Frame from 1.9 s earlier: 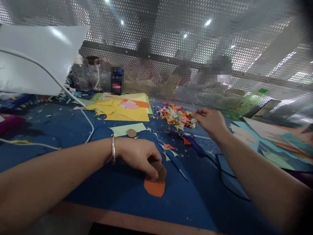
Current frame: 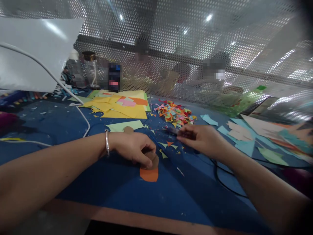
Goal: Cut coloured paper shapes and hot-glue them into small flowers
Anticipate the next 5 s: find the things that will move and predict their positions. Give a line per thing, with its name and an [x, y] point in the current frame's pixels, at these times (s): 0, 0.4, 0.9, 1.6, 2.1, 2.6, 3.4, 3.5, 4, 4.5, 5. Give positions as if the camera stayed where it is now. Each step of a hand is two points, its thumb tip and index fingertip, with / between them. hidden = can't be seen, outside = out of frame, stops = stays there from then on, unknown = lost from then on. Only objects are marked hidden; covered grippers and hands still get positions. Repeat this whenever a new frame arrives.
dark thread snips: [186, 134] [176, 143] [188, 150] [177, 146] [183, 141] [190, 136] [207, 130] [210, 129] [215, 125] stops
blue hot glue gun: [174, 131] [174, 131] [174, 131] [174, 131] [180, 133] [180, 133] [197, 125] [200, 123] [206, 120] stops
left hand: [152, 169]/[146, 161] [151, 168]/[146, 162] [151, 168]/[145, 162] [152, 169]/[147, 162] [150, 169]/[145, 162] [157, 165]/[145, 160] [176, 154]/[169, 141] [177, 152]/[171, 140] [176, 145]/[171, 137] [175, 147]/[173, 143] [166, 120]/[168, 118]
right hand: [178, 138]/[178, 138] [177, 146]/[172, 146] [181, 152]/[187, 152] [179, 150]/[187, 151] [181, 142]/[190, 145] [183, 137]/[185, 137] [199, 132]/[202, 132] [203, 130]/[206, 131] [208, 128]/[212, 129] stops

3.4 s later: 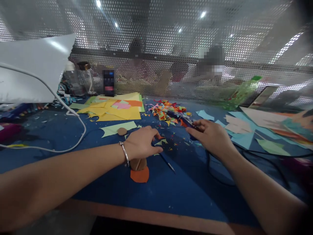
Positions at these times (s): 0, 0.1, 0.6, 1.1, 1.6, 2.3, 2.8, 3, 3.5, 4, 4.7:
dark thread snips: [195, 125] [197, 124] [201, 120] [201, 121] [200, 120] [200, 121] [201, 120] [200, 121] [202, 120] [203, 120] [200, 126]
blue hot glue gun: [185, 121] [187, 120] [191, 116] [191, 116] [190, 116] [190, 117] [191, 116] [191, 116] [191, 116] [193, 116] [187, 122]
left hand: [163, 151]/[159, 139] [165, 149]/[160, 138] [164, 143]/[161, 135] [163, 145]/[163, 141] [156, 120]/[159, 117] [162, 137]/[161, 137] [162, 138]/[162, 134] [162, 138]/[162, 136] [156, 118]/[161, 113] [170, 146]/[168, 144] [151, 131]/[153, 130]
right hand: [186, 128]/[190, 128] [190, 126]/[194, 127] [194, 124]/[199, 125] [192, 125]/[197, 125] [193, 125]/[198, 124] [193, 125]/[197, 125] [193, 125]/[198, 125] [193, 125]/[198, 125] [195, 125]/[199, 125] [195, 125]/[201, 125] [191, 129]/[195, 129]

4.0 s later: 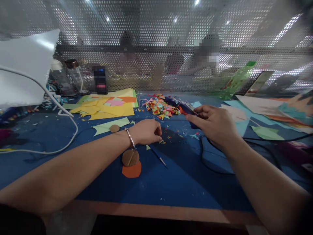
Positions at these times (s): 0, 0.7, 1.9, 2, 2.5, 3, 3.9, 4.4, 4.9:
dark thread snips: [193, 111] [191, 117] [185, 121] [184, 121] [181, 124] [179, 130] [169, 143] [161, 143] hidden
blue hot glue gun: [183, 108] [179, 114] [174, 119] [173, 120] [170, 123] [165, 127] [151, 129] stops
left hand: [161, 140]/[160, 138] [141, 126]/[144, 125] [146, 147]/[148, 145] [146, 147]/[147, 147] [151, 108]/[150, 110] [132, 111]/[133, 112] [109, 128]/[106, 128] [112, 128]/[116, 125] [114, 130]/[119, 123]
right hand: [185, 117]/[191, 117] [182, 121]/[186, 121] [178, 126]/[182, 125] [178, 126]/[182, 126] [176, 129]/[179, 129] [173, 133]/[178, 133] [164, 147]/[172, 145] [161, 145]/[169, 143] [117, 136]/[122, 134]

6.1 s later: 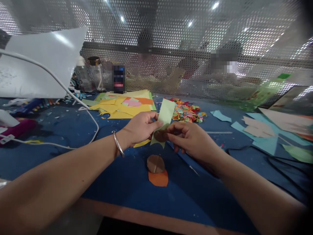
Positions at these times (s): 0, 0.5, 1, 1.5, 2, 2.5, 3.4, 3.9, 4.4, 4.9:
small brown cardboard disc: [161, 136] [161, 136] [167, 135] [167, 129] [162, 122] [175, 133] [174, 126] [172, 123] [168, 117] [177, 122]
light green paper strip: [164, 119] [166, 117] [169, 115] [168, 112] [161, 102] [170, 113] [158, 108] [154, 110] [148, 107] [157, 115]
dark thread snips: [200, 163] [200, 163] [200, 163] [200, 163] [191, 151] [189, 145] [192, 126] [196, 122] [185, 130] [190, 127]
left hand: [163, 123]/[160, 127] [166, 123]/[163, 128] [173, 134]/[169, 119] [169, 132]/[170, 124] [163, 123]/[161, 118] [179, 134]/[177, 127] [182, 126]/[178, 119] [179, 123]/[175, 120] [175, 117]/[169, 115] [185, 122]/[179, 116]
right hand: [165, 137]/[167, 138] [165, 138]/[167, 139] [166, 134]/[173, 130] [170, 129]/[176, 120] [194, 157]/[202, 161] [191, 139]/[196, 146] [179, 128]/[179, 130] [191, 121]/[184, 133] [183, 126]/[180, 137] [186, 124]/[189, 140]

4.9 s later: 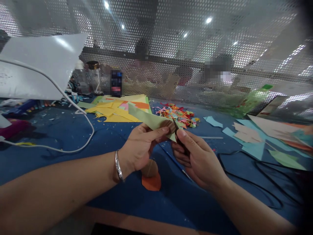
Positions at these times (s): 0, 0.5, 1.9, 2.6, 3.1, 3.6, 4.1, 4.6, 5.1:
light green paper strip: [151, 120] [152, 122] [153, 120] [156, 122] [156, 122] [151, 114] [151, 110] [150, 109] [153, 106]
left hand: [176, 127]/[170, 121] [177, 129]/[172, 123] [177, 127]/[174, 123] [177, 129]/[173, 124] [178, 128]/[176, 124] [178, 127]/[173, 122] [175, 126]/[163, 113] [175, 127]/[164, 114] [173, 127]/[160, 112]

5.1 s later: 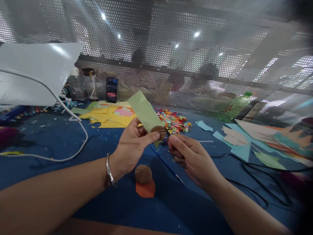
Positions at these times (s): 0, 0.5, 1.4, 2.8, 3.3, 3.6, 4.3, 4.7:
small brown cardboard disc: [158, 133] [158, 134] [156, 135] [154, 139] [153, 142] [153, 143] [155, 146] [160, 139]
light green paper strip: [146, 114] [149, 113] [153, 113] [163, 119] [166, 128] [165, 128] [163, 129] [174, 121]
dark thread snips: [169, 135] [169, 135] [166, 138] [166, 141] [166, 144] [166, 143] [170, 141] [178, 135]
left hand: [164, 133]/[153, 119] [166, 134]/[154, 122] [159, 137]/[153, 122] [158, 143]/[154, 127] [157, 147]/[157, 130] unknown
right hand: [169, 135]/[174, 152] [168, 135]/[174, 151] [167, 137]/[175, 151] [163, 141]/[173, 156] [161, 144]/[172, 157] [160, 144]/[172, 157] [159, 145]/[162, 149] [167, 138]/[169, 143]

